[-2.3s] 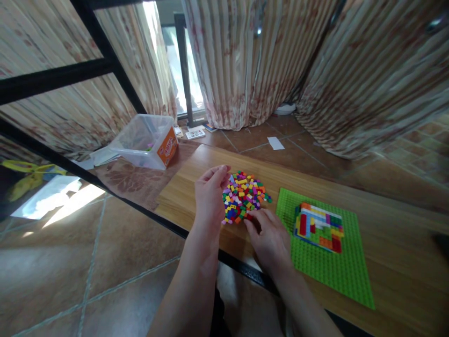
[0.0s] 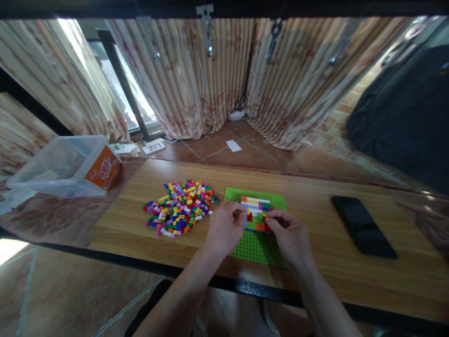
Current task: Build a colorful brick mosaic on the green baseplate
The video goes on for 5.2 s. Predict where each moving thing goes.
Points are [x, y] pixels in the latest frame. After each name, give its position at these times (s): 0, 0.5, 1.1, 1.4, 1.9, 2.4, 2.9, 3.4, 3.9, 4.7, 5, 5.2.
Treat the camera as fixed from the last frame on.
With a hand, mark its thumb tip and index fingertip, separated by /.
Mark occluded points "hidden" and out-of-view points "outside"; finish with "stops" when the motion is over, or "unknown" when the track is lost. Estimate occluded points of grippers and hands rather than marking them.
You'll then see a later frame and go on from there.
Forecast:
small white brick: hidden hidden hidden hidden [251, 214] [254, 216] [273, 212] [271, 219] [270, 218] hidden hidden hidden
left hand: [242, 214]/[248, 214] [225, 204]/[230, 205] [208, 211]/[213, 212] [211, 208]/[216, 212] [254, 217]/[258, 215] [250, 218]/[257, 202] [248, 213]/[254, 203] [241, 209]/[248, 203] [240, 211]/[246, 206] [232, 212]/[238, 203] [233, 217]/[247, 209] [232, 218]/[245, 209]
right hand: [265, 216]/[266, 216] [291, 209]/[291, 210] [284, 209]/[284, 209] [283, 207]/[282, 208] [259, 220]/[250, 212] [258, 220]/[248, 215] [276, 215]/[269, 213] [272, 219]/[269, 219] [269, 219]/[271, 217] [275, 210]/[274, 211] [272, 209]/[268, 208] [269, 210]/[265, 208]

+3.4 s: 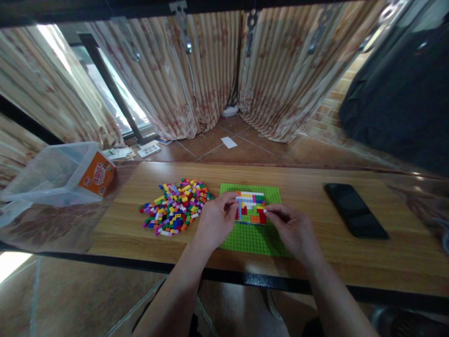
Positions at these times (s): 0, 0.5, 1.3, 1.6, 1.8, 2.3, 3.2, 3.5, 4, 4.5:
yellow brick: hidden hidden hidden hidden hidden hidden hidden hidden [222, 197] [234, 200]
left hand: [235, 204]/[241, 198] [235, 206]/[240, 200] [227, 207]/[232, 198] [228, 212]/[242, 204] [228, 213]/[240, 204] [229, 211]/[239, 205] [157, 206]/[161, 202] [157, 203]/[160, 202] [231, 204]/[228, 202] [244, 204]/[242, 207]
right hand: [266, 211]/[263, 211] [262, 211]/[265, 209] [268, 202]/[268, 203] [265, 202]/[262, 201] [263, 203]/[260, 200] [263, 204]/[262, 203] [262, 205]/[262, 203] [262, 204]/[262, 202] [238, 208]/[236, 203] [242, 208]/[239, 211]

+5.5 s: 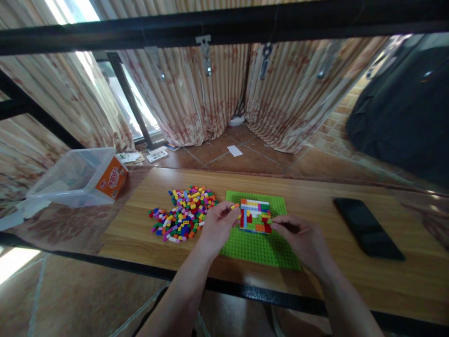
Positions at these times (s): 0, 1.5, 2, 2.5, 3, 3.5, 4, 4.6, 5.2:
yellow brick: [234, 207] [246, 214] [256, 216] [258, 211] [249, 215] [249, 216] [250, 217] [255, 219] [260, 217]
left hand: [243, 208]/[242, 214] [249, 217]/[250, 222] [259, 218]/[266, 221] [261, 213]/[263, 217] [250, 207]/[252, 209] [249, 207]/[252, 210] [250, 210]/[254, 212] [255, 218]/[263, 220] [263, 221]/[270, 226]
right hand: [272, 224]/[270, 223] [261, 221]/[265, 221] [259, 221]/[255, 219] [270, 217]/[266, 218] [273, 224]/[269, 225] [268, 222]/[268, 224] [263, 221]/[269, 224] [270, 215]/[267, 215] [265, 218]/[260, 219]

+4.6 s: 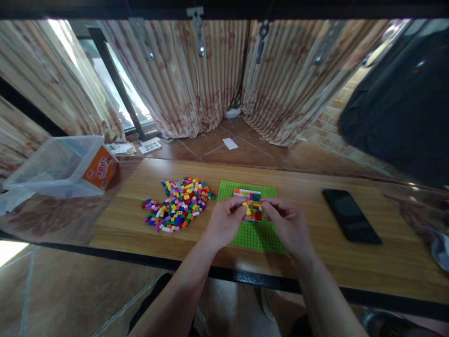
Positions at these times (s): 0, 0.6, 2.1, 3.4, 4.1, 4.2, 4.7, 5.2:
yellow brick: [247, 209] [253, 206] [241, 204] [256, 213] [256, 213] [256, 214] [256, 213] [256, 211]
left hand: [248, 208]/[255, 209] [255, 210]/[262, 215] [241, 205]/[241, 203] [255, 215]/[258, 216] [248, 215]/[250, 210] [248, 216]/[250, 210] [251, 213]/[252, 218] [249, 213]/[249, 220]
right hand: [261, 204]/[259, 205] [257, 207]/[252, 208] [262, 207]/[259, 206] [260, 216]/[256, 214] [259, 214]/[260, 215] [262, 214]/[263, 214] [258, 208]/[260, 218] [257, 208]/[259, 218]

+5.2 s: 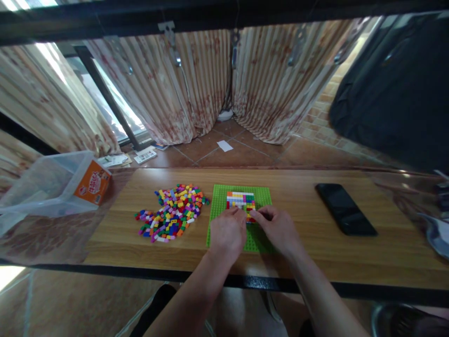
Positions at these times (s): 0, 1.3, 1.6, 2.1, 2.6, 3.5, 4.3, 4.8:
small blue brick: hidden hidden hidden hidden hidden hidden [223, 216] [235, 212]
left hand: [243, 215]/[244, 222] [231, 206]/[228, 195] [236, 204]/[230, 194] [191, 193]/[194, 186] [166, 241]/[173, 231] [177, 236]/[174, 228] [223, 215]/[227, 212] [236, 206]/[234, 212]
right hand: [251, 209]/[254, 219] [251, 203]/[255, 193] [254, 202]/[260, 194] [255, 202]/[261, 193] [255, 202]/[258, 192] [254, 203]/[257, 192] [250, 202]/[246, 199] [240, 217]/[234, 213]

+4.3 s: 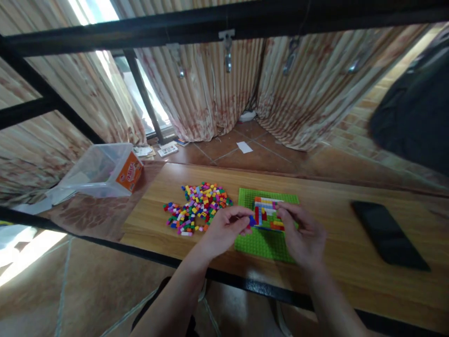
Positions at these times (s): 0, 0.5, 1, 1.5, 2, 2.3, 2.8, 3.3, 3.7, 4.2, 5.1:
small blue brick: [252, 221] [265, 218] [265, 212] [272, 219] [278, 209] [269, 212] stops
small red brick: hidden [263, 222] [270, 211] [270, 214] [253, 205] [250, 204] [251, 206] stops
left hand: [253, 220]/[256, 217] [268, 213]/[263, 218] [272, 215]/[271, 218] [269, 218]/[271, 221] [254, 205]/[254, 210] [250, 206]/[251, 211] [251, 208]/[252, 213] stops
right hand: [281, 210]/[276, 207] [270, 225]/[264, 219] [273, 216]/[268, 214] [272, 220]/[268, 225] [281, 212]/[278, 212] [272, 213]/[269, 215] [269, 211]/[268, 214] [270, 212]/[269, 215] [268, 212]/[266, 215] [268, 214]/[265, 216] [274, 213]/[269, 216]

